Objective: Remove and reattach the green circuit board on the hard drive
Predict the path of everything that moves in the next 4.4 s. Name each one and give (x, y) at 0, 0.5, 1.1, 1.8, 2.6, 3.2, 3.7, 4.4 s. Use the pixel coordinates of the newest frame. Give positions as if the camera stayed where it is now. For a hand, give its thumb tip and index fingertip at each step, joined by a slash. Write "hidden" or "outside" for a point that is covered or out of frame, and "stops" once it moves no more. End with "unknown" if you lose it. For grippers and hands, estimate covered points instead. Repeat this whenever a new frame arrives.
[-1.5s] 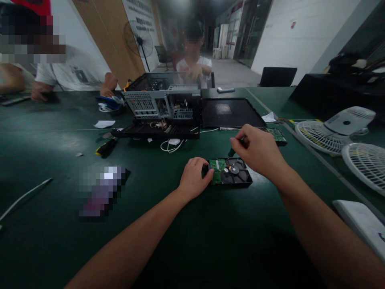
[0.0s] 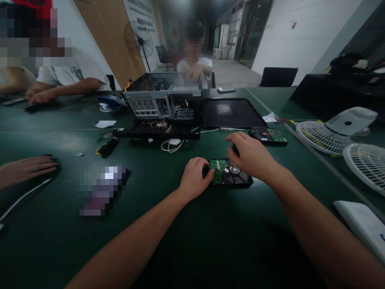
right hand: (229, 148)/(226, 140) (229, 149)/(226, 141) (230, 149)/(228, 140) (228, 145)/(226, 146) (234, 139)/(227, 149) (231, 138)/(224, 144) (231, 139)/(222, 139) (231, 139)/(224, 144)

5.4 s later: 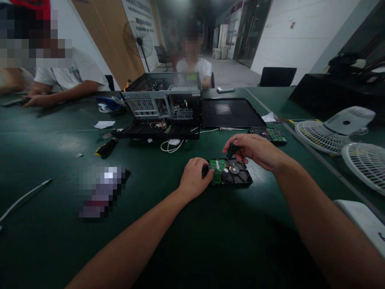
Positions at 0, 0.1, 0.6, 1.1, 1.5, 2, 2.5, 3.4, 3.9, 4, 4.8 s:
right hand: (232, 142)/(227, 148) (232, 141)/(227, 148) (232, 141)/(229, 146) (229, 139)/(225, 147) (230, 137)/(224, 143) (230, 144)/(226, 146) (230, 141)/(224, 146) (229, 144)/(225, 146) (228, 138)/(223, 140) (228, 137)/(222, 141) (230, 139)/(229, 144)

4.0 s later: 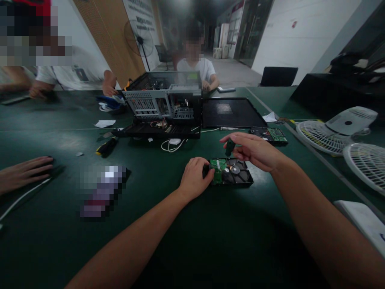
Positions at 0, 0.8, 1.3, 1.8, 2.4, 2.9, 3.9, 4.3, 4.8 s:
small dark green-handled screwdriver: (230, 149) (232, 150) (233, 148) (233, 149) (232, 152) (230, 150) (233, 153) (231, 157) (229, 157)
right hand: (230, 136)/(223, 141) (231, 138)/(230, 144) (236, 134)/(229, 141) (234, 139)/(229, 142) (232, 145)/(228, 144) (231, 141)/(224, 141) (233, 148)/(228, 144) (231, 151)/(228, 151) (231, 152)/(225, 151)

